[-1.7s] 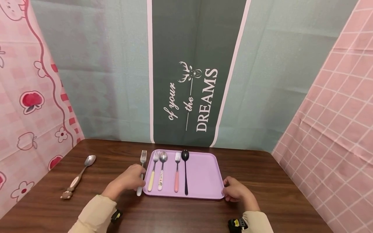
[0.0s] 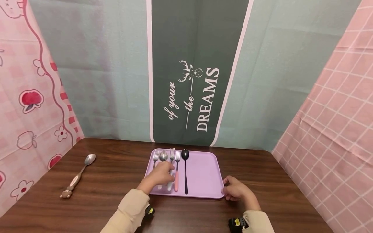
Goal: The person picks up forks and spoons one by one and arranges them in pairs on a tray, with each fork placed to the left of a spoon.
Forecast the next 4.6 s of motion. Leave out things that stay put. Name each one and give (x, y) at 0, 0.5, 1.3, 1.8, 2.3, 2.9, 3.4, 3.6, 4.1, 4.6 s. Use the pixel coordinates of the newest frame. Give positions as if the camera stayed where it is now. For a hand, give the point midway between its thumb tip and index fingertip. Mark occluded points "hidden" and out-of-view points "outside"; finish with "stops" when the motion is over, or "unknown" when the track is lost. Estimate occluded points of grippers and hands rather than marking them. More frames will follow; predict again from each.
fork with light blue handle: (171, 169) (180, 168) (193, 173) (197, 176) (199, 175) stops
left hand: (174, 179) (185, 176) (198, 179) (203, 186) (205, 187) stops

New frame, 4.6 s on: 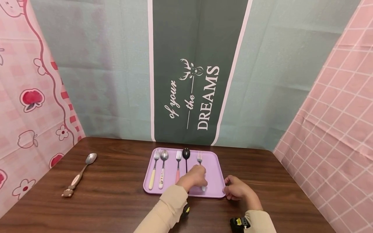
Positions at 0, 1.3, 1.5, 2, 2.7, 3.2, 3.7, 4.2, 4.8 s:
left hand: (208, 184) (201, 183) (196, 180) (184, 175) (164, 172) (150, 170) (140, 170) (129, 169) (118, 170)

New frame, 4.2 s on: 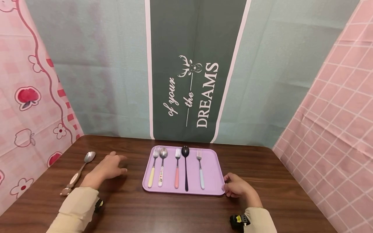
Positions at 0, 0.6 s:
left hand: (128, 167) (117, 169)

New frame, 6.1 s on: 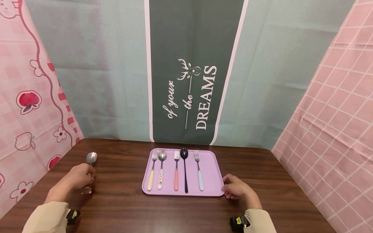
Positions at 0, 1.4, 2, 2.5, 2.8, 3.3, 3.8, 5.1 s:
metal spoon with decorative beige handle: hidden (109, 172) (116, 171) (124, 168) (129, 167) (136, 166) (143, 167) (162, 167)

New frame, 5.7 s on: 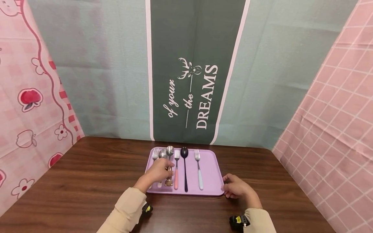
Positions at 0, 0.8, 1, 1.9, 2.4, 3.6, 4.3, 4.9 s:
metal spoon with decorative beige handle: (170, 166) (178, 167) (183, 169) (196, 170) (198, 171) (208, 173) stops
left hand: (176, 172) (186, 173) (191, 174) (205, 176) (208, 176) (216, 182) stops

